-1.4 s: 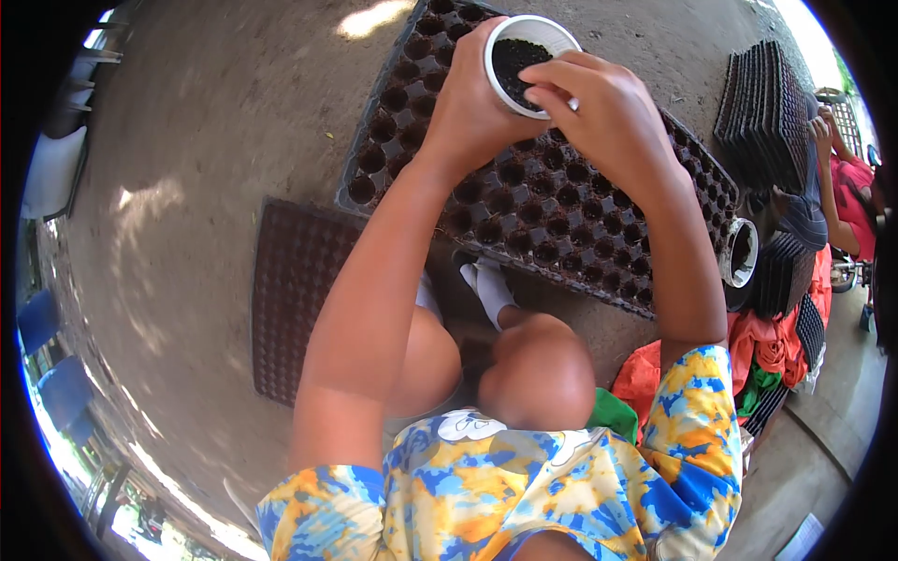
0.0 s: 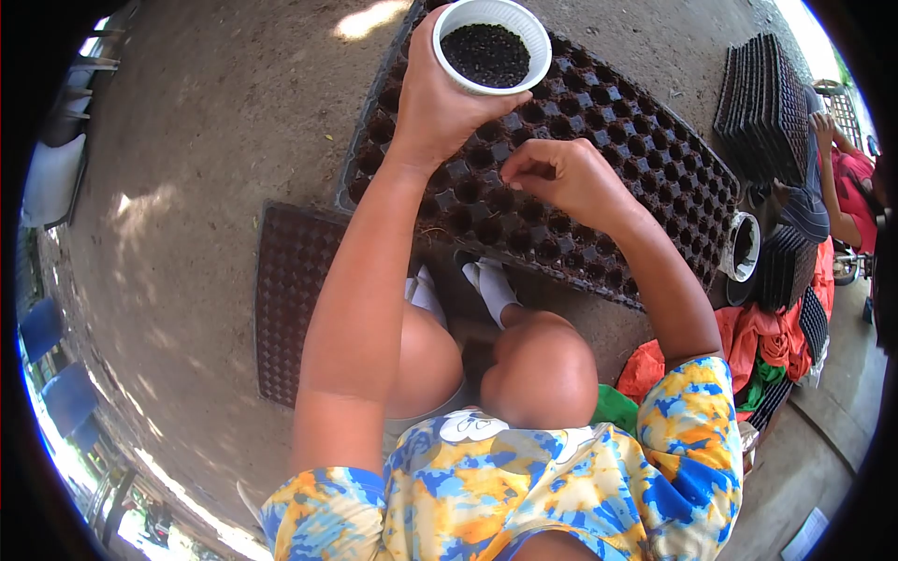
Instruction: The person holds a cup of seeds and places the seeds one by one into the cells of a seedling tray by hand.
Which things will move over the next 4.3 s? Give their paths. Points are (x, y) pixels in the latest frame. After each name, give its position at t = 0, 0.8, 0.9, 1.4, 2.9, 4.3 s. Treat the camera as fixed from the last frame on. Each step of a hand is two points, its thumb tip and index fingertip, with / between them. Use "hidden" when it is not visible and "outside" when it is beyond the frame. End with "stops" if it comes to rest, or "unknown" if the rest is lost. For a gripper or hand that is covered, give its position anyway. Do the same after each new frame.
white plastic cup of seeds: (491, 48) (534, 73) (532, 69) (475, 39) (444, 24) (465, 39)
left hand: (525, 98)/(459, 8) (551, 125)/(520, 26) (552, 123)/(522, 23) (524, 85)/outside (511, 79)/(442, 3) (505, 88)/(441, 3)
right hand: (518, 183)/(509, 172) (514, 83)/(505, 65) (513, 81)/(506, 62) (510, 162)/(512, 153) (530, 121)/(529, 106) (552, 90)/(546, 80)

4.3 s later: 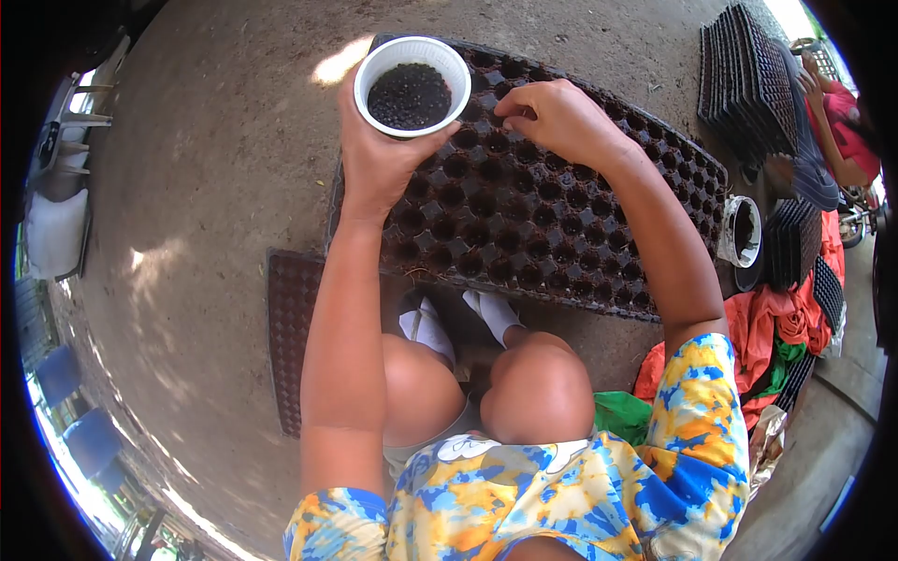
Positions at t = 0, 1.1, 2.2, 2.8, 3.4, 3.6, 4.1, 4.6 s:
white plastic cup of seeds: (411, 87) (413, 83) (430, 89) (430, 86) (445, 91) (456, 97) (415, 87) (406, 84)
left hand: (458, 128)/(382, 55) (465, 124)/(377, 53) (473, 131)/(403, 55) (475, 125)/(402, 53) (483, 136)/(414, 53) (491, 146)/(426, 55) (462, 128)/(385, 52) (457, 124)/(374, 50)
right hand: (510, 117)/(503, 108) (513, 104)/(504, 99) (491, 58)/(489, 50) (512, 80)/(513, 77) (483, 59)/(476, 46) (443, 106)/(437, 99) (511, 61)/(508, 54) (483, 51)/(479, 43)

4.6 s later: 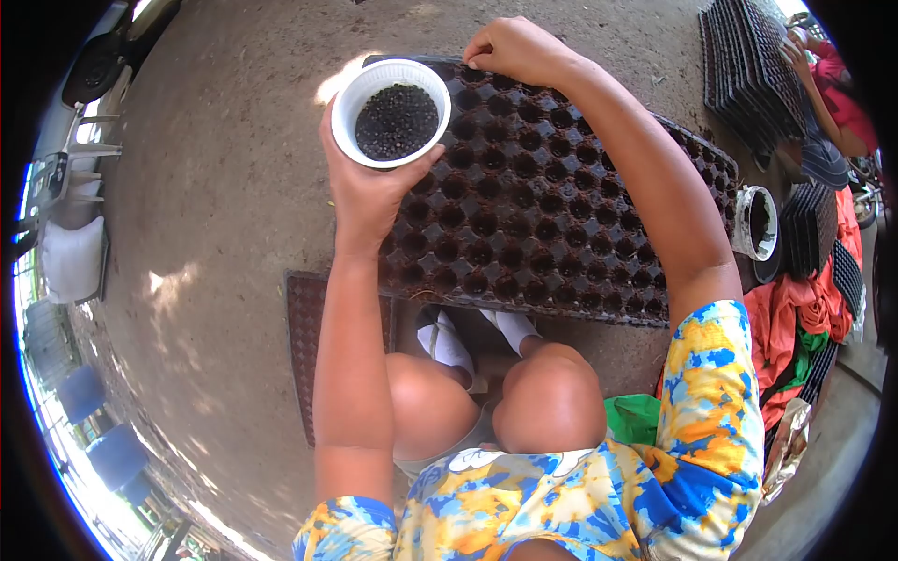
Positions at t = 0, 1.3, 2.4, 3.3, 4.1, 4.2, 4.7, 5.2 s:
white plastic cup of seeds: (391, 114) (382, 118) (388, 122) (354, 125) (389, 126) (370, 126) (362, 125) (387, 125)
left hand: (447, 149)/(356, 82) (437, 152)/(349, 90) (438, 159)/(354, 93) (411, 152)/(321, 99) (438, 162)/(355, 95) (421, 159)/(336, 99) (418, 156)/(330, 100) (441, 162)/(356, 94)
right hand: (472, 65)/(468, 56) (449, 65)/(457, 63) (429, 98)/(427, 95) (467, 125)/(467, 116) (409, 133)/(412, 126) (432, 137)/(435, 129) (455, 164)/(454, 159) (403, 141)/(394, 136)

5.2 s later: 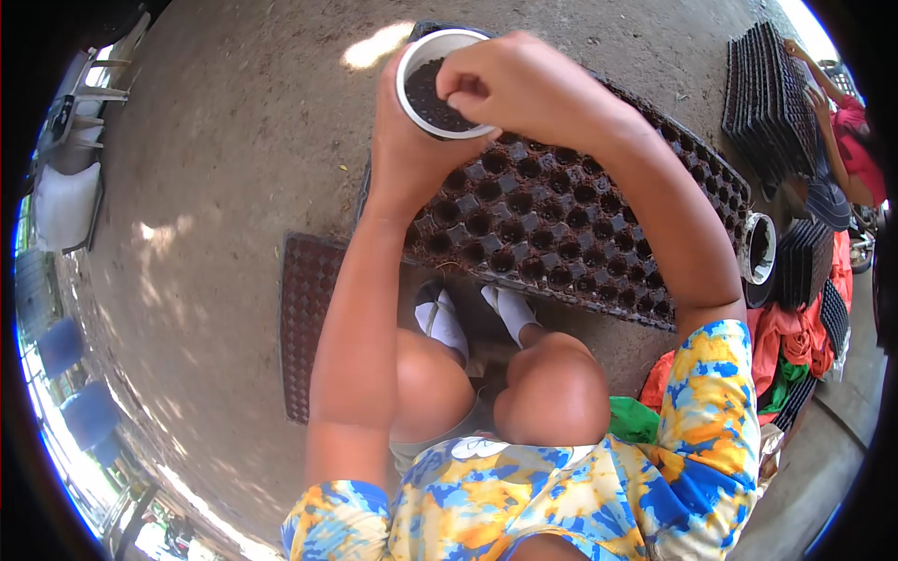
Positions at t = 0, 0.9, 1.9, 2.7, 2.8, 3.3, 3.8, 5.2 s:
white plastic cup of seeds: (449, 84) (401, 75) (406, 78) (416, 78) (418, 79) (444, 87) (407, 83) (426, 85)
left hand: (495, 132)/(423, 46) (457, 114)/(369, 50) (459, 116)/(374, 50) (468, 120)/(380, 51) (467, 121)/(382, 50) (490, 134)/(419, 47) (459, 117)/(370, 44) (474, 124)/(390, 43)
right hand: (466, 102)/(454, 96) (510, 163)/(498, 153) (504, 188)/(492, 180) (488, 221)/(483, 212) (487, 196)/(482, 187) (455, 116)/(450, 105) (476, 251)/(474, 239) (431, 105)/(425, 96)

